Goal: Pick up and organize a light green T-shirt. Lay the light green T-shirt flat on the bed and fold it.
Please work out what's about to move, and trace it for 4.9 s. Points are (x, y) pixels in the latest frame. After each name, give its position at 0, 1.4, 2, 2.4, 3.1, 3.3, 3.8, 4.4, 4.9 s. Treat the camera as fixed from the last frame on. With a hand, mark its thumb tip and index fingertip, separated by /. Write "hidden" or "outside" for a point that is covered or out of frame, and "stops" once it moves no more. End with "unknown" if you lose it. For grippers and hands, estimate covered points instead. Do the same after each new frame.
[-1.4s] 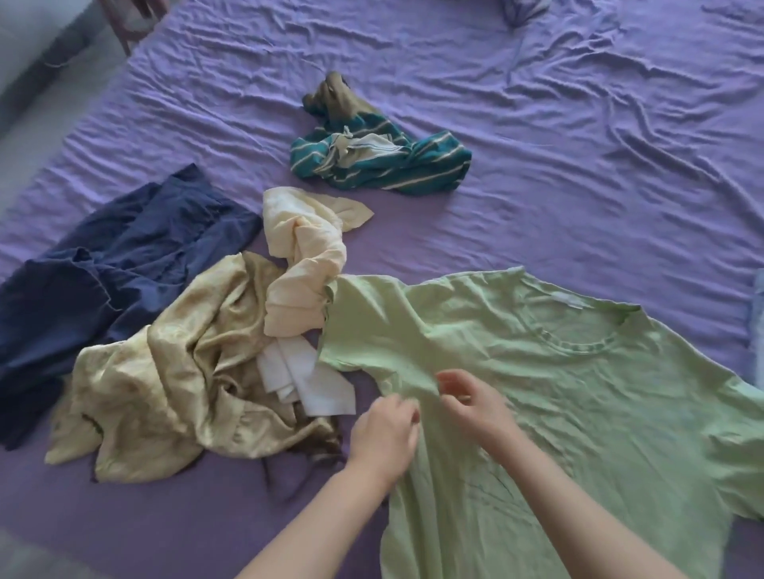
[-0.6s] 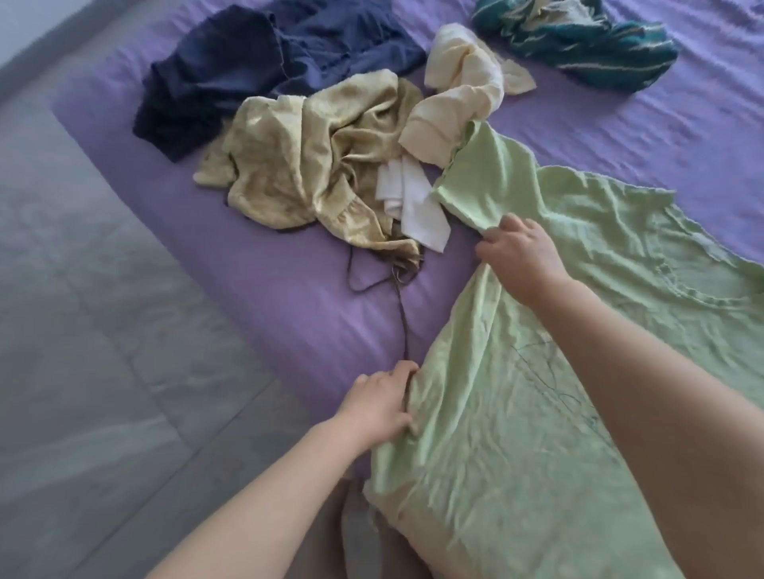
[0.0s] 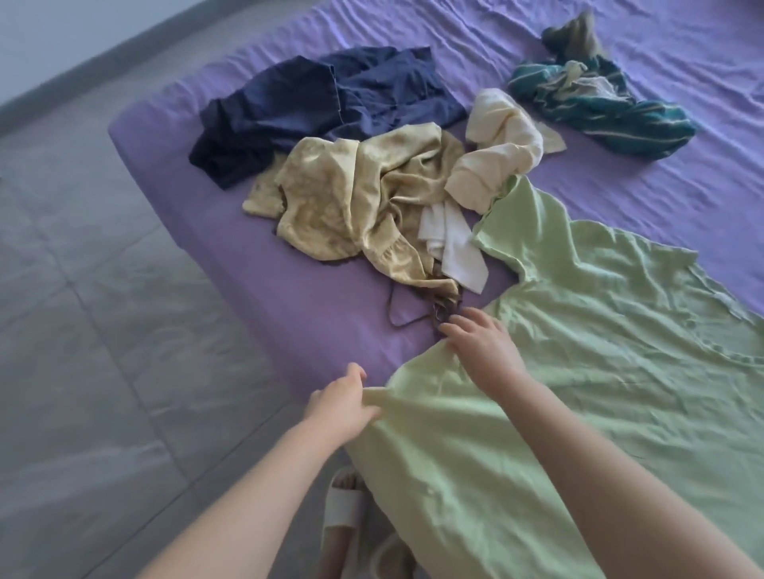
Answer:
light green T-shirt: (597, 430) (533, 410) (563, 422) (563, 422) (563, 422) (563, 422) (655, 414) (697, 422) (650, 440)
left hand: (376, 401)/(361, 378) outside outside (626, 478)/(663, 458) (687, 389)/(719, 361) (729, 463)/outside outside outside outside
right hand: (452, 342)/(441, 324) outside outside (673, 516)/(695, 477) outside outside outside outside outside

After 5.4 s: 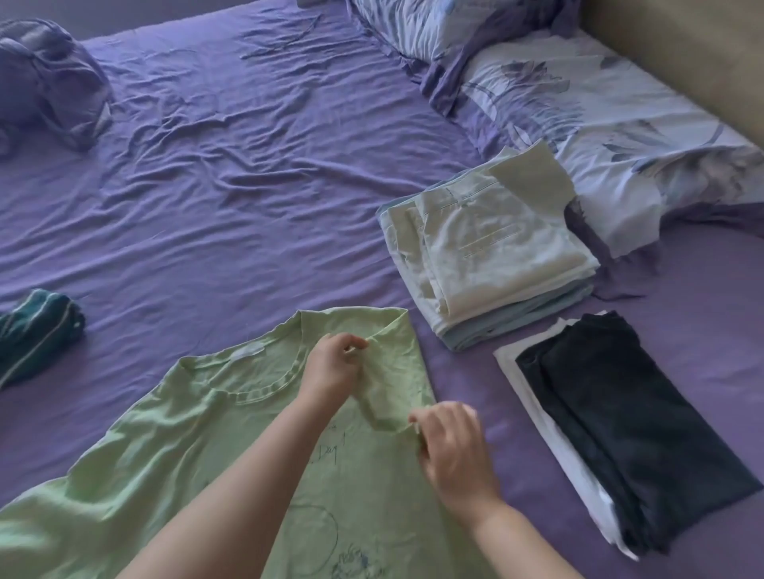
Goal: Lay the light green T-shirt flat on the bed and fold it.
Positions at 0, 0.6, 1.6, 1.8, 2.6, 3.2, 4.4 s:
light green T-shirt: (316, 501) (312, 553) outside outside outside outside outside
left hand: (350, 356)/(364, 342) (308, 450)/(311, 409) outside outside (176, 557)/(156, 513) outside outside
right hand: (424, 431)/(413, 415) (374, 538)/(377, 477) outside outside (195, 487)/(158, 477) outside/(263, 567) outside

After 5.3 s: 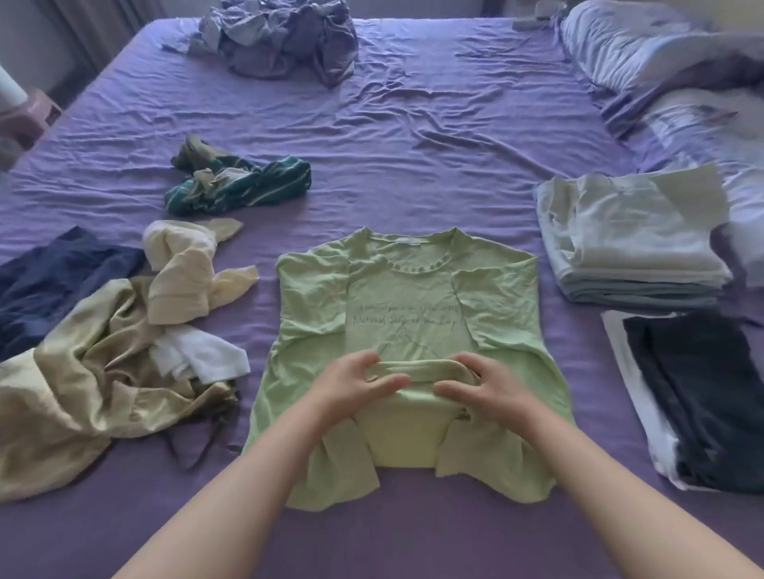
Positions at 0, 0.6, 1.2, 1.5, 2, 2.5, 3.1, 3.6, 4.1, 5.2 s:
light green T-shirt: (408, 370) (404, 324) (418, 300) (412, 284) (409, 290) (408, 297) (410, 307) (407, 309) (400, 281) (401, 314)
left hand: (406, 376)/(385, 377) (371, 290)/(370, 291) (364, 263)/(364, 263) (362, 240)/(363, 238) (380, 253)/(378, 230) (456, 289)/(451, 253) (404, 325)/(414, 301) (363, 295)/(376, 272) (282, 231)/(283, 233) (392, 360)/(382, 328)
right hand: (432, 387)/(435, 373) (454, 296)/(451, 287) (458, 266)/(448, 255) (450, 246)/(449, 237) (446, 255)/(450, 235) (479, 271)/(480, 270) (487, 292)/(486, 279) (418, 302)/(414, 276) (323, 287)/(319, 252) (485, 346)/(493, 340)

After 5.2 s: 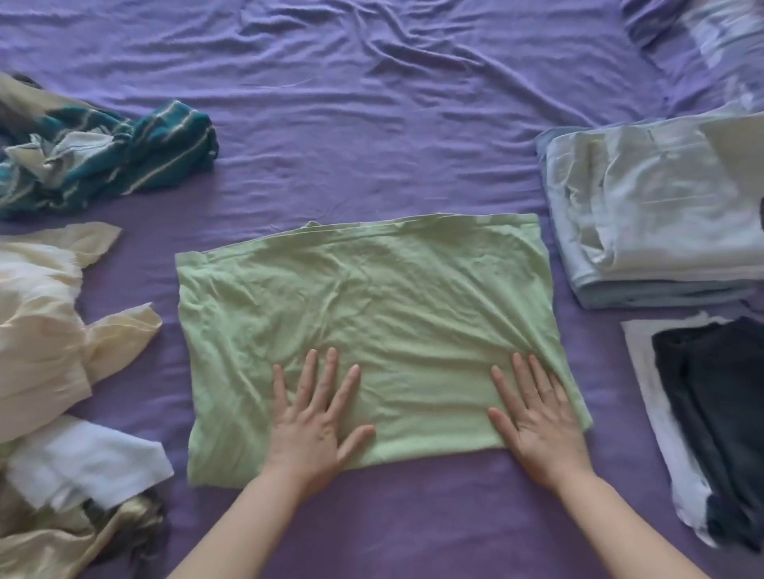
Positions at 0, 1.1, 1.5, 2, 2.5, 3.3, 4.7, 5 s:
light green T-shirt: (376, 352) (365, 344) (340, 348) (326, 353) (304, 359) (299, 353) (413, 449) (424, 445)
left hand: (370, 425)/(352, 372) (446, 333)/(444, 337) (336, 360)/(341, 342) (267, 398)/(258, 387) (253, 463)/(230, 468) (282, 528)/(284, 479) outside (351, 483)/(354, 470)
right hand: (490, 396)/(495, 371) (473, 323)/(424, 281) (466, 258)/(454, 267) (341, 245)/(315, 243) (228, 254)/(228, 255) (350, 427)/(334, 415) (554, 537)/(544, 539) (512, 426)/(515, 425)

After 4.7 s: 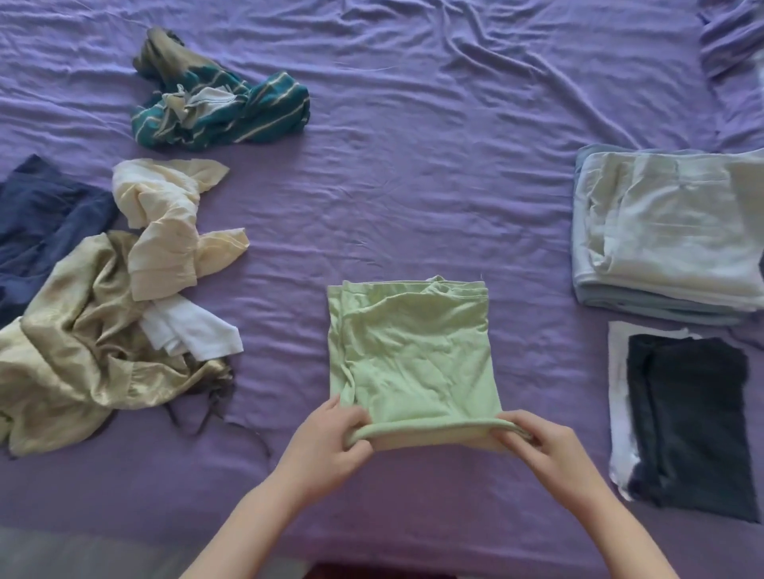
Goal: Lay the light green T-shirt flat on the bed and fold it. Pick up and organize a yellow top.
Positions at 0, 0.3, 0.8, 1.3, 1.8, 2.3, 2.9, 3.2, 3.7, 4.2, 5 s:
light green T-shirt: (413, 364) (422, 367) (411, 358) (433, 353) (632, 399) (716, 437) (681, 411) (681, 411) (681, 411) hidden hidden
pale yellow top: (167, 224) (167, 224) (167, 224) (167, 224) (167, 224) (167, 224) (167, 224) (167, 224) (167, 224) (167, 224) (128, 173)
left hand: (365, 441)/(365, 433) (367, 371)/(371, 364) (377, 330)/(319, 304) (401, 320)/(391, 316) (619, 367)/(639, 307) (759, 366)/outside (717, 418)/(724, 382) (678, 413)/(688, 385) (435, 365)/(425, 337) (148, 295)/(142, 271) outside
right hand: (496, 437)/(487, 431) (488, 365)/(489, 364) (459, 342)/(492, 318) (492, 346)/(505, 347) (714, 440)/(747, 438) (742, 505)/outside (684, 446)/(697, 453) (681, 453)/(709, 451) (467, 384)/(486, 351) (198, 298)/(207, 265) (40, 38)/outside

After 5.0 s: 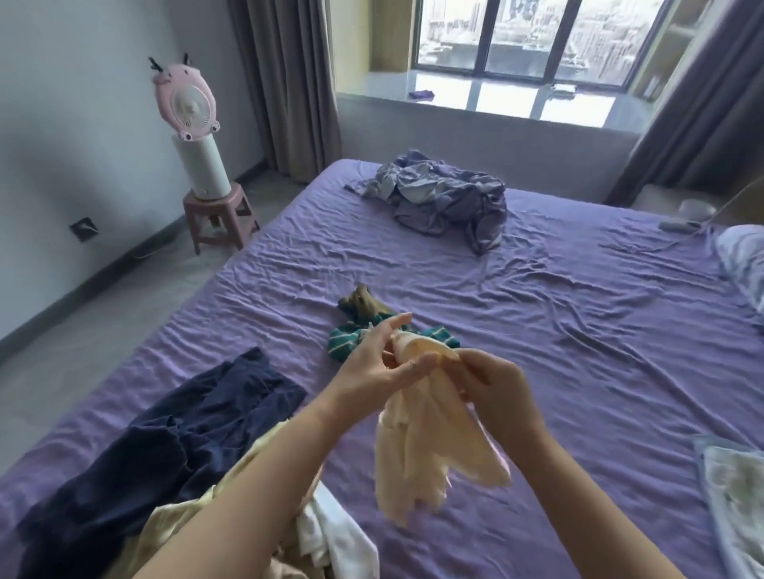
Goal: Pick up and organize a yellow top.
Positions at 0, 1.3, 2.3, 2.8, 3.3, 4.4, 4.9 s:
pale yellow top: (427, 424) outside outside outside outside outside outside
left hand: (438, 354)/(416, 315) outside outside outside outside outside (760, 471)/outside
right hand: (443, 364)/(436, 369) outside outside unknown

